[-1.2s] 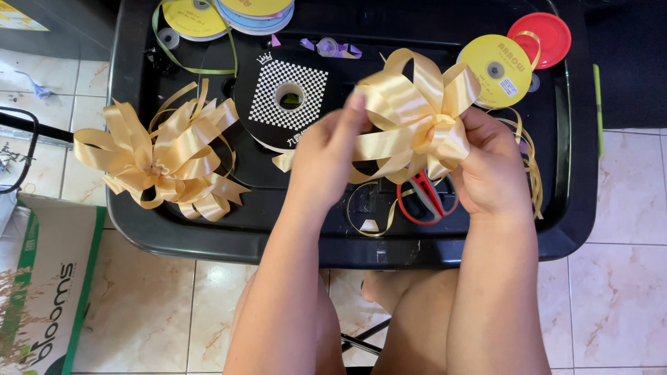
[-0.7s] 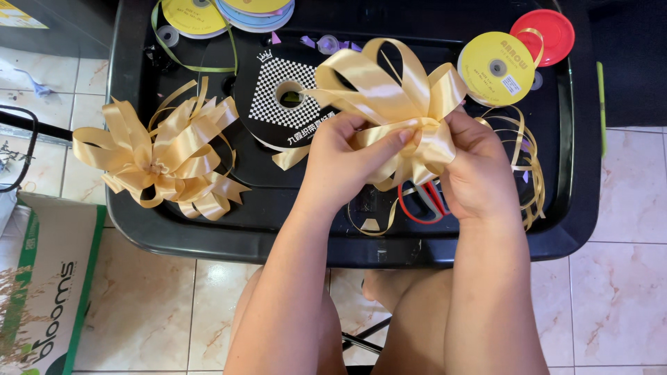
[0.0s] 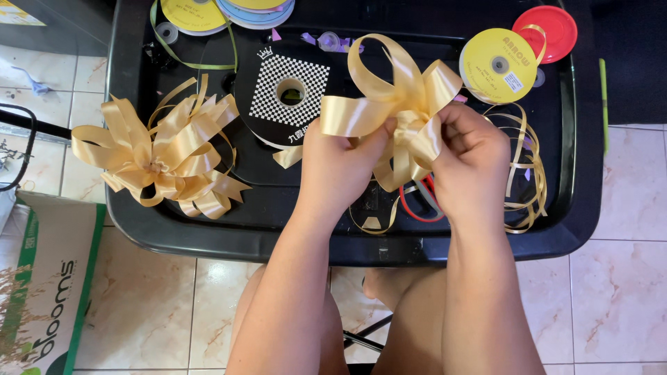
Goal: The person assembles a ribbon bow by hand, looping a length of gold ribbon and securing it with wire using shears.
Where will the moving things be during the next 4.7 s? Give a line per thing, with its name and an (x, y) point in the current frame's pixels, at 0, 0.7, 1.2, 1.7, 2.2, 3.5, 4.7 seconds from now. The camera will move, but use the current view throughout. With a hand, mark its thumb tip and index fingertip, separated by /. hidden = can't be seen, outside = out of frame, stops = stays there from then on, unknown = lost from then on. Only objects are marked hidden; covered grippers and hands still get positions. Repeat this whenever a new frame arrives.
gold satin ribbon bow: (401, 112) (400, 112) (407, 117) (405, 111) (404, 115) (412, 134) (396, 128)
thin gold ribbon strand: (526, 167) (527, 168) (529, 164) (528, 166) (523, 168) (542, 127) (561, 139)
left hand: (386, 124)/(383, 118) (392, 133)/(392, 116) (396, 140)/(397, 124) (405, 136)/(398, 125) (400, 136)/(391, 128) (416, 154)/(428, 154) (400, 142)/(405, 122)
right hand: (418, 115)/(419, 127) (418, 117)/(419, 127) (421, 130)/(434, 135) (423, 126)/(430, 129) (423, 123)/(423, 128) (512, 121)/(472, 122) (458, 137)/(472, 131)

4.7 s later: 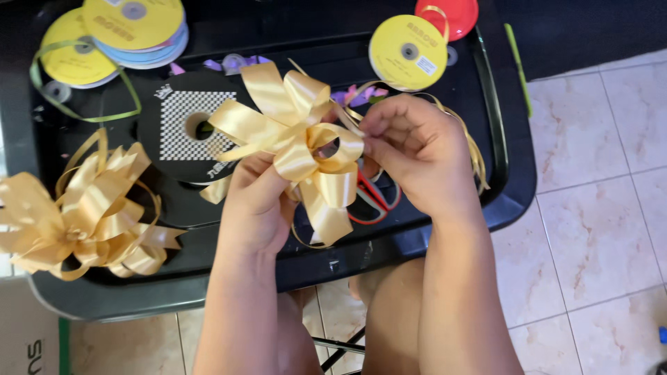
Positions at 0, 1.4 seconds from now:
gold satin ribbon bow: (297, 144) (252, 135)
thin gold ribbon strand: (450, 123) (395, 134)
left hand: (302, 158)/(307, 135) (265, 144)/(272, 148)
right hand: (360, 139)/(369, 132) (485, 123)/(480, 130)

